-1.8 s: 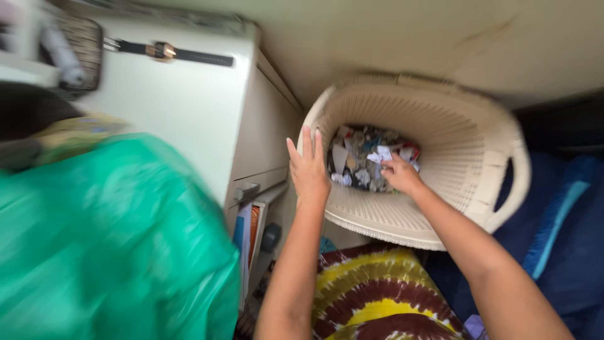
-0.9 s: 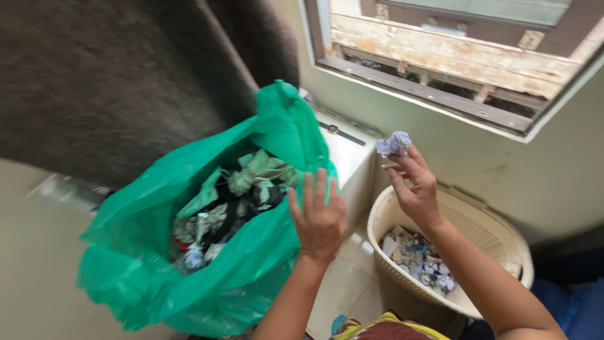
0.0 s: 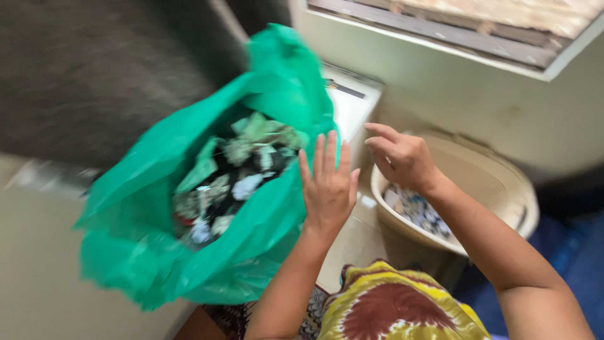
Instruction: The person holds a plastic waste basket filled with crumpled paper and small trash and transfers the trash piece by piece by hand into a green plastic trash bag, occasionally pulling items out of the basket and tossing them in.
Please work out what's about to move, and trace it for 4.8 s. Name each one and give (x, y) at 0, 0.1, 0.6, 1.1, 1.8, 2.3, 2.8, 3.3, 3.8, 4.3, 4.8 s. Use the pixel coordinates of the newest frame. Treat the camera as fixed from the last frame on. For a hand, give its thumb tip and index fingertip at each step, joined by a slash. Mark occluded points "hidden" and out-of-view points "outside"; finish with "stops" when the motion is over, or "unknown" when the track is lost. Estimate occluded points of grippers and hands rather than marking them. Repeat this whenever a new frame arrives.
cream plastic waste basket: (453, 194) (453, 194) (453, 194) (454, 190) (434, 177) (457, 192) stops
flat white paper sheet: (389, 196) (389, 196) (389, 196) (389, 196) (388, 201) (410, 189) (440, 175) (391, 103) (266, 135) stops
left hand: (356, 174)/(343, 143) (382, 171)/(377, 144) (402, 184)/(401, 169) (385, 158)/(391, 136) (385, 157)/(390, 138) (385, 167)/(390, 142) (382, 184)/(378, 156) (382, 189)/(375, 158) (385, 195)/(382, 164) (396, 208)/(397, 178) (397, 203)/(395, 175)
right hand: (378, 152)/(372, 146) (404, 152)/(401, 146) (450, 196)/(450, 195) (430, 203)/(429, 202) (387, 192)/(390, 183) (417, 181)/(421, 181) (453, 174)/(452, 176) (418, 124)/(416, 118) (291, 163)/(271, 136) (409, 169)/(409, 153) (441, 208)/(440, 198)

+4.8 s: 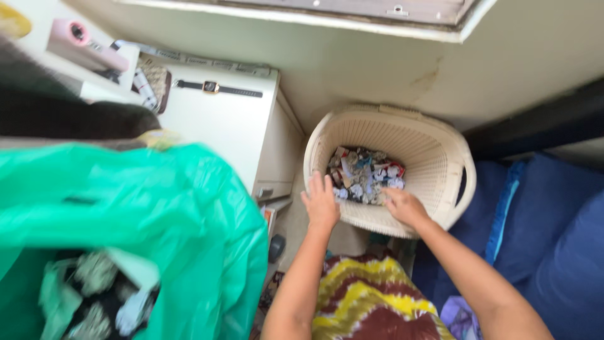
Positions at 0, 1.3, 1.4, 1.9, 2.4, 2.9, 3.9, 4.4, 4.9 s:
cream plastic waste basket: (389, 170) (359, 163) (360, 163) (370, 172) (388, 177) (381, 170) stops
large crumpled newspaper piece: hidden (354, 178) (354, 178) (351, 186) (363, 188) (354, 151) (92, 315) (100, 305) (100, 305)
left hand: (337, 204)/(326, 175) (307, 170)/(301, 146) (308, 170)/(301, 145) (307, 170)/(299, 148) (317, 182)/(301, 155) (303, 203)/(284, 178) (178, 313)/(114, 318) (174, 318)/(97, 328) (237, 313)/(207, 312)
right hand: (381, 198)/(378, 186) (348, 188)/(349, 178) (347, 185)/(348, 180) (351, 187)/(352, 185) (363, 192)/(366, 192) (359, 161)/(355, 158) (118, 330)/(98, 334) (197, 296)/(177, 302) (288, 279)/(277, 279)

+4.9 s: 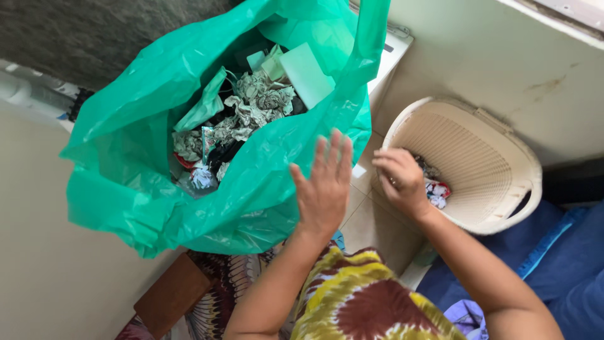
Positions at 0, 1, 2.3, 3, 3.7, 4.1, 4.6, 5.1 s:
paper stack with blue cover: hidden hidden (327, 214) (354, 245) (350, 249) (349, 248) (341, 234) (342, 241)
orange leaf-patterned book: hidden hidden (370, 208) (404, 248) stops
left hand: (343, 168)/(344, 138) (295, 214)/(289, 200) (338, 268)/(328, 236) (340, 236)/(324, 212) (336, 240)/(335, 230) (331, 243)/(333, 229) (329, 232)/(330, 224) (330, 228)/(333, 222)
right hand: (382, 171)/(378, 164) (312, 197)/(308, 197) (360, 218)/(344, 216) (388, 260)/(384, 254) (367, 263)/(378, 268) (366, 262)/(371, 252) (372, 265)/(373, 258) (364, 262)/(365, 251)

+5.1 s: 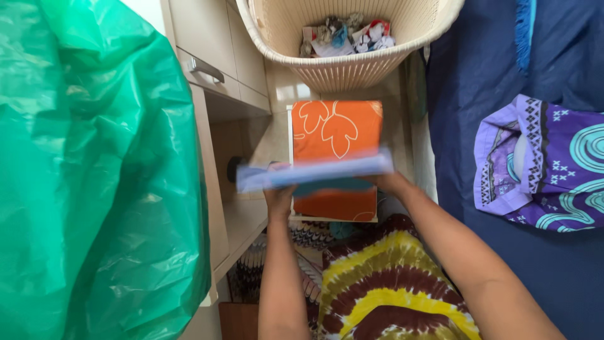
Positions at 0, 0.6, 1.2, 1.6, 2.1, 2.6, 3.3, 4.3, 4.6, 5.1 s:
cream plastic waste basket: (347, 32) (347, 32) outside outside outside outside (423, 173) (333, 132) (352, 162) (440, 211)
paper stack with blue cover: (316, 173) (335, 165) (338, 169) (338, 169) (338, 169) (338, 169) (338, 169) hidden hidden hidden
left hand: (291, 174)/(289, 165) (302, 160)/(285, 147) (296, 58)/(289, 56) (300, 81)/(294, 74) (315, 80)/(319, 76) (263, 202)/(183, 99) outside outside (156, 191)/(49, 84) outside
right hand: (351, 174)/(345, 162) (361, 155)/(379, 163) (410, 35)/(407, 33) (426, 49)/(420, 42) (574, 20)/outside outside outside outside outside outside

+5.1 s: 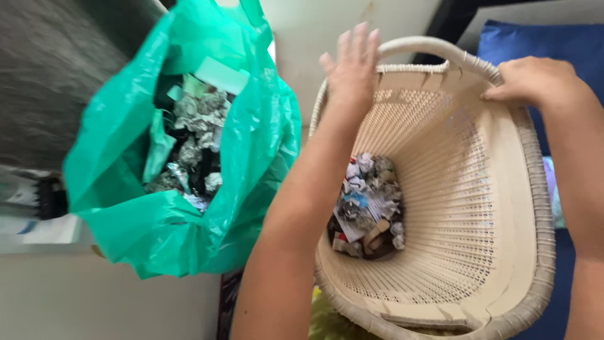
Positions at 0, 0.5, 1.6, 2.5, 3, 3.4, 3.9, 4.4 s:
cream plastic waste basket: (429, 198) (418, 189) (416, 166) (410, 169) (406, 183) (419, 178) (404, 160) (414, 163)
crumpled gray newspaper ball: hidden hidden (368, 178) (204, 132) (191, 146) stops
left hand: (369, 68)/(375, 26) (358, 77)/(386, 36) (353, 62)/(374, 26) (357, 82)/(366, 35) (357, 66)/(372, 31) (347, 66)/(359, 37) (348, 65)/(360, 35) (353, 65)/(366, 34)
right hand: (487, 99)/(501, 88) (441, 122)/(441, 109) (344, 187)/(344, 180) (241, 125)/(222, 54) (381, 105)/(377, 117) (350, 184)/(346, 179) (345, 221)/(327, 205) (339, 200)/(326, 193)

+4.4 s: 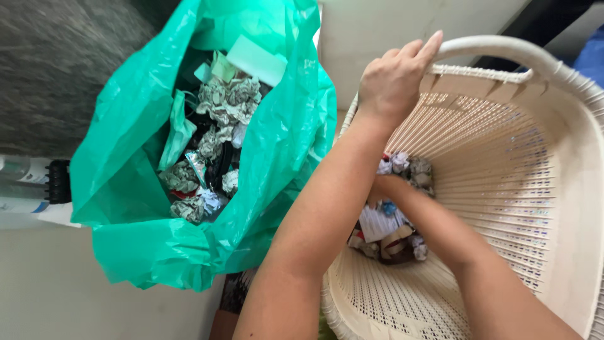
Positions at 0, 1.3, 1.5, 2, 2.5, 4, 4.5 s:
cream plastic waste basket: (462, 198) (450, 199) (453, 210) (460, 216) (464, 207) (447, 199) (446, 211)
crumpled gray and black scrap: (374, 196) (205, 199) stops
dark crumpled printed paper wad: hidden hidden hidden hidden (414, 218) outside (177, 108)
left hand: (412, 66)/(438, 30) (418, 62)/(417, 21) (404, 60)/(420, 28) (391, 73)/(414, 38) (394, 73)/(418, 39) (397, 53)/(383, 55) (387, 64)/(384, 59)
right hand: (363, 210)/(350, 197) (367, 120)/(352, 90) (447, 128)/(424, 129) (387, 188)/(392, 182) (408, 210)/(399, 201) (532, 8)/outside (466, 69)/(448, 77)

